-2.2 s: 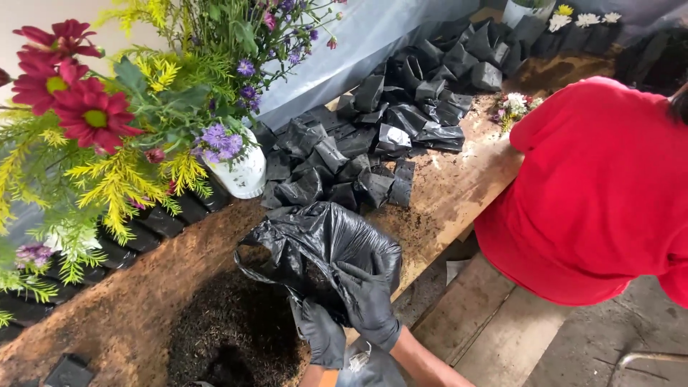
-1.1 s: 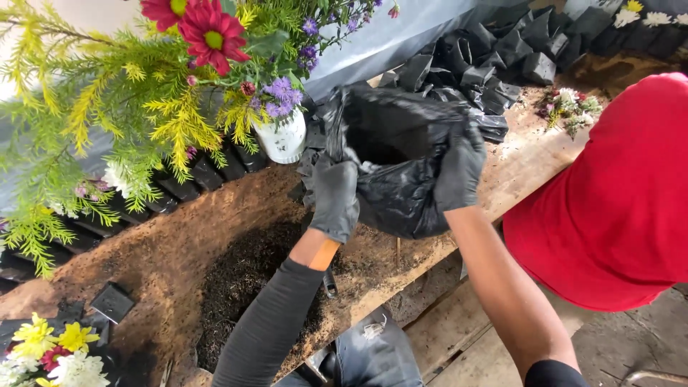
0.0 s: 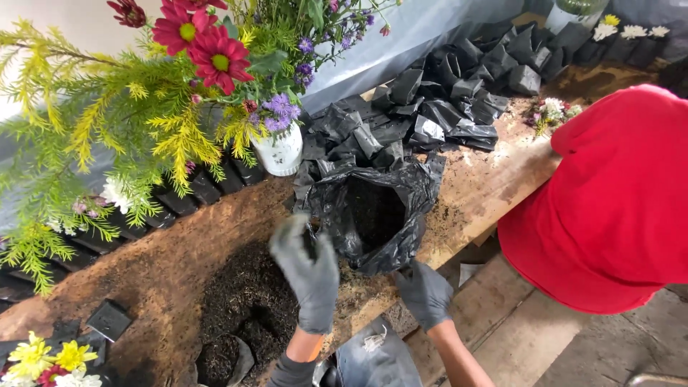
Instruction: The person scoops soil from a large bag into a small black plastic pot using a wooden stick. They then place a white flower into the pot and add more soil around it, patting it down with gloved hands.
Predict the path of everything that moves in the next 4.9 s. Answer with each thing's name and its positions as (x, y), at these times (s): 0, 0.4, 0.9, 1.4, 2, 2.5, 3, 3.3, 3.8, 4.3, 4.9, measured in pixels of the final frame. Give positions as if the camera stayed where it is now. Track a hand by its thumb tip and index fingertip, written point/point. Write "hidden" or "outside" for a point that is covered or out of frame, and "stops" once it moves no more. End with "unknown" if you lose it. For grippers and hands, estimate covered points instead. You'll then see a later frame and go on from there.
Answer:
black plastic bag of soil: (376, 218) (381, 220) (372, 216) (379, 224) (369, 218) (370, 222) (379, 223) (377, 223) (380, 222) (394, 221) (384, 227)
thin wooden stick: hidden hidden (421, 300) (357, 203) (378, 175) (382, 207) (447, 185) (444, 223) (462, 229) (481, 236) (432, 173)
left hand: (325, 235)/(300, 216) (349, 220)/(346, 231) (329, 219)/(332, 217) (356, 221)/(347, 214) (316, 209)/(327, 206) (317, 228)/(311, 213) (387, 244)/(371, 250) (393, 255)/(389, 260) (382, 276)/(394, 257) (368, 225)/(378, 215) (383, 181)/(383, 187)
right hand: (394, 269)/(401, 268) (392, 263)/(409, 281) (438, 340)/(431, 311) (382, 248)/(383, 248) (402, 195)/(399, 184) (410, 223)/(405, 215) (449, 222)/(455, 209) (418, 235)/(432, 213) (435, 200)/(429, 196) (459, 233)/(471, 220) (420, 202)/(422, 181)

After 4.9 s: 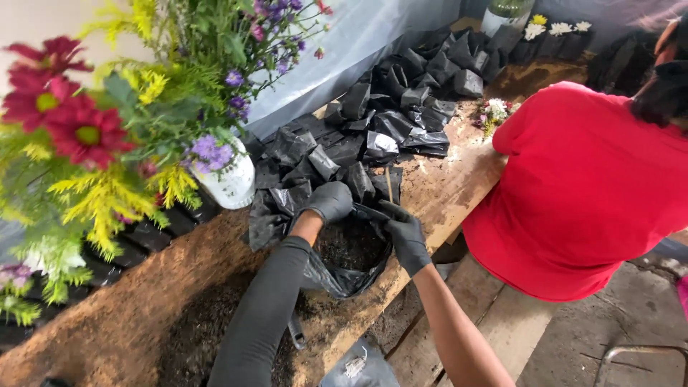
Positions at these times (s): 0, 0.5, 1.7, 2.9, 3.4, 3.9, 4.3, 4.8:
black plastic bag of soil: (348, 252) (344, 243) (337, 239) (342, 247) (346, 250) (348, 253) stops
thin wooden stick: (389, 191) hidden hidden hidden hidden hidden hidden (385, 254)
left hand: (343, 203)/(344, 208) (327, 203)/(320, 196) (330, 243)/(304, 254) (307, 255)/(288, 254) (331, 284)/(310, 272) (308, 285)/(315, 276) (319, 279)/(310, 285) (343, 290)/(337, 281)
right hand: (381, 222)/(381, 201) (399, 230)/(405, 216) (377, 243)/(392, 233) (385, 250)/(388, 241) (394, 258)/(404, 246) (406, 233)/(414, 251) (412, 262)/(412, 251) (385, 291)/(383, 277)

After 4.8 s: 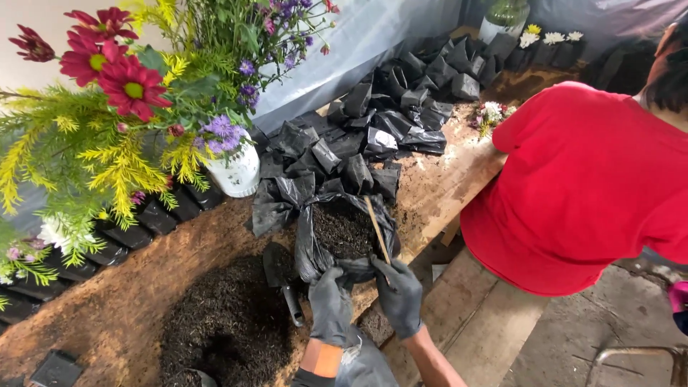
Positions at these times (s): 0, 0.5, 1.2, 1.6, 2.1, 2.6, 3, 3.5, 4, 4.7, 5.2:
thin wooden stick: (380, 234) (396, 228) (365, 170) (408, 186) (400, 186) (411, 223) (357, 164) (406, 148) (377, 187) (334, 246) (396, 227)
left hand: (339, 269)/(334, 262) (318, 256)/(286, 253) (296, 234)/(296, 229) (327, 205)/(325, 191) (325, 187)/(323, 189) (307, 194)/(299, 198) (314, 227)/(297, 224) (333, 204)/(334, 191) (360, 183)/(365, 186) (310, 236)/(308, 233) (302, 249)/(298, 243)
right hand: (379, 270)/(377, 255) (379, 228)/(388, 213) (371, 185)/(373, 180) (384, 210)/(398, 197) (387, 223)/(395, 197) (399, 215)/(408, 198) (363, 208)/(359, 185) (384, 191)/(390, 167) (390, 239)/(397, 210) (347, 277)/(342, 258) (374, 259)/(386, 241)

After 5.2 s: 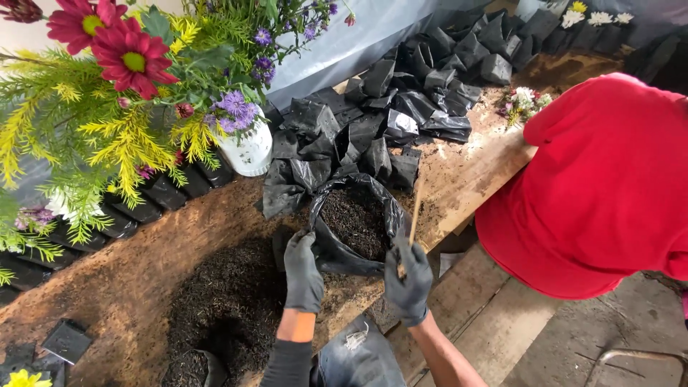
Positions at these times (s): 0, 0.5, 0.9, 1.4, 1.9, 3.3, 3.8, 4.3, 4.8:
thin wooden stick: (414, 220) (417, 219) (420, 219) (423, 218) hidden (331, 237) (350, 224) (382, 231) (395, 230)
left hand: (312, 235)/(308, 229) (335, 259)/(334, 262) (323, 259)/(324, 266) (363, 261)/(349, 273) (337, 254)/(339, 260) (304, 215)/(298, 229) (315, 221)/(303, 207) (341, 255)/(316, 237) (352, 268)/(325, 254)
right hand: (387, 251)/(402, 235) (405, 221)/(420, 194) (412, 229)/(430, 206) (398, 249)/(416, 216) (400, 247)/(424, 220) (346, 264)/(340, 249) (363, 261)/(354, 243) (421, 249)/(409, 241) (414, 219)/(405, 223)

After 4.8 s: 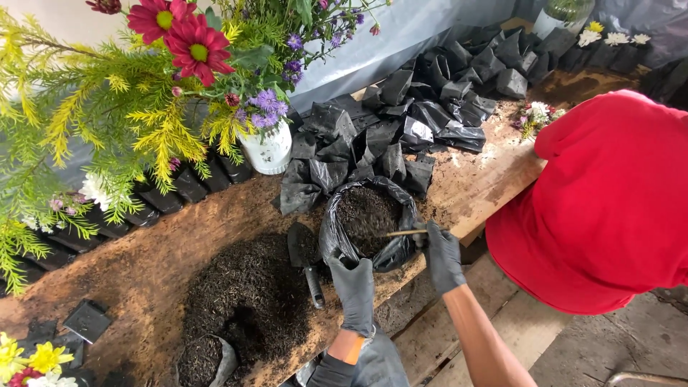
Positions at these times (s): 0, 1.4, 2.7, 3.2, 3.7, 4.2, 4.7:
thin wooden stick: (409, 232) (385, 214) (398, 212) (378, 238) (365, 233) (362, 232) (387, 210)
left hand: (366, 266)/(340, 252) (326, 205)/(323, 204) (340, 193)/(338, 194) (332, 199)/(337, 194) (329, 197)/(331, 197) (331, 196)/(328, 204) (333, 194)/(328, 194)
right hand: (428, 222)/(419, 226) (390, 228)/(393, 224) (407, 232)/(409, 226) (378, 249)/(380, 238) (377, 261)/(379, 250) (377, 256)/(377, 246) (390, 228)/(388, 220)

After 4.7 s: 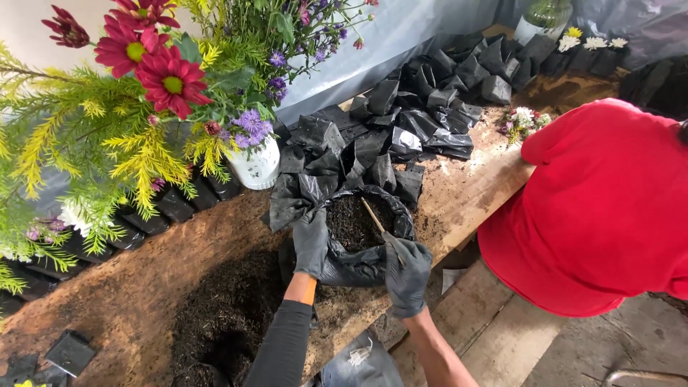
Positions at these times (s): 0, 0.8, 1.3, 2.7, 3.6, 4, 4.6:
black plastic bag of soil: (362, 234) (363, 235) (366, 238) (369, 236) (349, 246) stops
thin wooden stick: (380, 226) (381, 237) (394, 240) (381, 250) (383, 223) (386, 230) (339, 338)
left hand: (324, 209)/(320, 209) (330, 250)/(313, 229) (332, 242)/(324, 236) (331, 246)/(339, 242) (327, 300)/(326, 285) (324, 315)/(313, 293) (292, 322)/(301, 311)
right hand: (383, 244)/(381, 236) (390, 264)/(386, 250) (401, 264)/(398, 253) (395, 280)/(394, 270) (368, 228)/(381, 236) (387, 227)/(381, 232) (378, 343)/(363, 337)

